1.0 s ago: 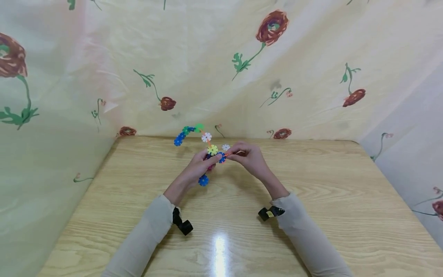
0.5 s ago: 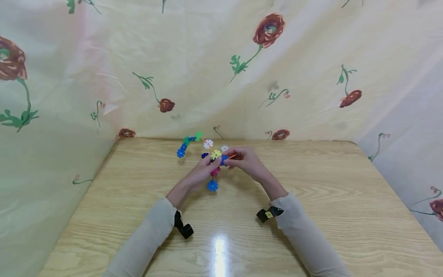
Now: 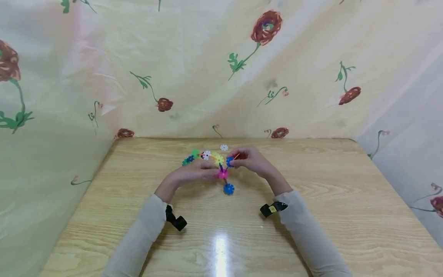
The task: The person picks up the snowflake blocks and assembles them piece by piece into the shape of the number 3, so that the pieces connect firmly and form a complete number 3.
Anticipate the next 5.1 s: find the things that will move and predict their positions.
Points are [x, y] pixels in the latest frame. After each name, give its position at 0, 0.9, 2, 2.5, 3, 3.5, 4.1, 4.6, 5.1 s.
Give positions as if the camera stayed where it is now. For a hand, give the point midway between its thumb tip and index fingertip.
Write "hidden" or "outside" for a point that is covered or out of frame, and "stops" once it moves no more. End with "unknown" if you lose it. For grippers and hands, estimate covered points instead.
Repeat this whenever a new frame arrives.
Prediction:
multicolored snowflake block chain: [219, 160] [213, 157] [213, 155] [212, 156] [211, 153] [211, 154] stops
left hand: [226, 173] [219, 162] [221, 157] [219, 158] [217, 152] [219, 153] [219, 154] [220, 157] [221, 157]
right hand: [236, 161] [227, 159] [225, 162] [225, 163] [224, 161] [224, 160] [225, 161] [226, 161] [229, 161]

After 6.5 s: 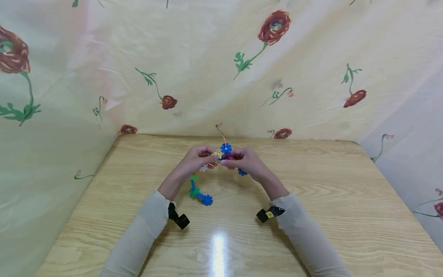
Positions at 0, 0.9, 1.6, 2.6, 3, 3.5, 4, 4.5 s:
multicolored snowflake block chain: [217, 156] [208, 164] [205, 166] [207, 169] [206, 170] [206, 173] stops
orange snowflake block: [223, 160] [223, 160] [223, 160] [225, 156] [226, 145] [224, 151] [222, 155] [219, 157]
left hand: [226, 157] [224, 147] [222, 149] [226, 153] [226, 154] [227, 158] [228, 161] [227, 163]
right hand: [230, 162] [222, 169] [238, 152] [234, 154] [233, 143] [230, 146] [227, 150] [226, 153]

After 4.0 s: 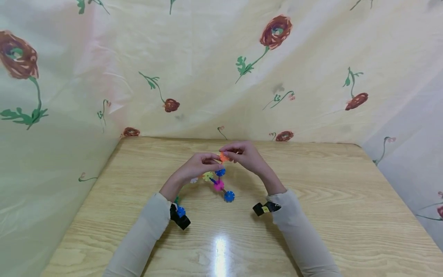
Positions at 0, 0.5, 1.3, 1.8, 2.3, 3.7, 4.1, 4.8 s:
multicolored snowflake block chain: [208, 176] [205, 176] [200, 171] [199, 170] [201, 170] [205, 179] stops
orange snowflake block: [224, 158] [221, 159] [204, 145] [203, 145] [207, 145] [215, 155] [215, 156] [215, 161]
left hand: [229, 163] [229, 165] [215, 153] [216, 150] [219, 152] [222, 156] stops

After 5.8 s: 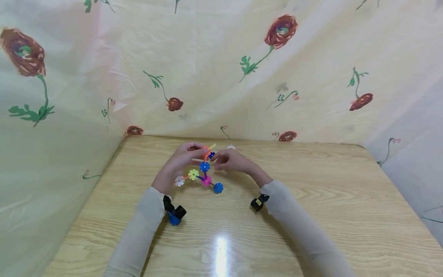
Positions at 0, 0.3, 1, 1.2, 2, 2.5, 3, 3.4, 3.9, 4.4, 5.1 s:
multicolored snowflake block chain: [194, 175] [191, 174] [194, 176] [197, 175] [202, 173] [202, 174] [203, 176] [203, 178] [204, 179] [207, 186] [206, 186]
orange snowflake block: [206, 153] [204, 152] [205, 153] [208, 153] [216, 152] [216, 153] [217, 155] [217, 156] [218, 160] [217, 165] [216, 165]
yellow snowflake block: [212, 147] [209, 145] [211, 146] [214, 146] [223, 148] [224, 149] [224, 150] [224, 152] [224, 154] hidden hidden
white snowflake block: hidden [208, 170] [214, 168] [221, 163] [232, 145] [232, 145] [230, 146] [229, 148] [228, 150] [227, 155] [227, 155]
left hand: [214, 150] [212, 147] [216, 147] [219, 147] [228, 148] [229, 149] [230, 150] [230, 152] [230, 154] [231, 158] [231, 158]
right hand: [220, 165] [213, 167] [224, 169] [230, 164] [241, 143] [241, 144] [238, 144] [236, 146] [236, 148] [234, 153] [234, 153]

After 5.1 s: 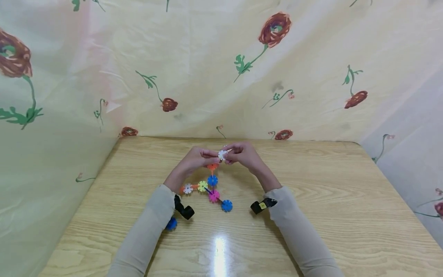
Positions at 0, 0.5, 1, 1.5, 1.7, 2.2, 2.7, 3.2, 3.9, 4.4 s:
right hand: [230, 153] [237, 146] [236, 149] [234, 151] [235, 153] [234, 155] [235, 151] [235, 153] stops

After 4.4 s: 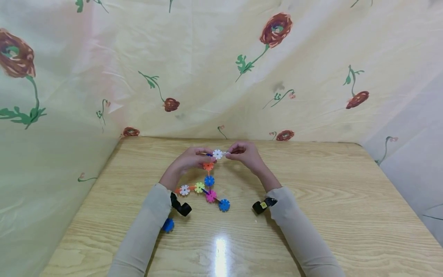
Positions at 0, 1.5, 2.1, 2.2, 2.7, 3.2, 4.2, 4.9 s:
orange snowflake block: [208, 165] [205, 171] [204, 169] [204, 169] [204, 169] [199, 166] [196, 163] [195, 164]
yellow snowflake block: hidden [210, 164] [209, 162] [209, 162] [208, 162] [204, 159] [201, 156] [200, 157]
white snowflake block: [217, 155] [216, 158] [214, 157] [214, 157] [213, 157] [209, 154] [205, 151] [204, 152]
white snowflake block: [226, 153] [222, 157] [221, 155] [221, 155] [220, 156] [217, 153] [212, 148] [212, 149]
left hand: [222, 157] [222, 156] [221, 154] [221, 154] [220, 154] [215, 151] [211, 147] [211, 148]
right hand: [234, 154] [229, 157] [229, 156] [229, 156] [226, 156] [228, 155] [217, 158] [218, 159]

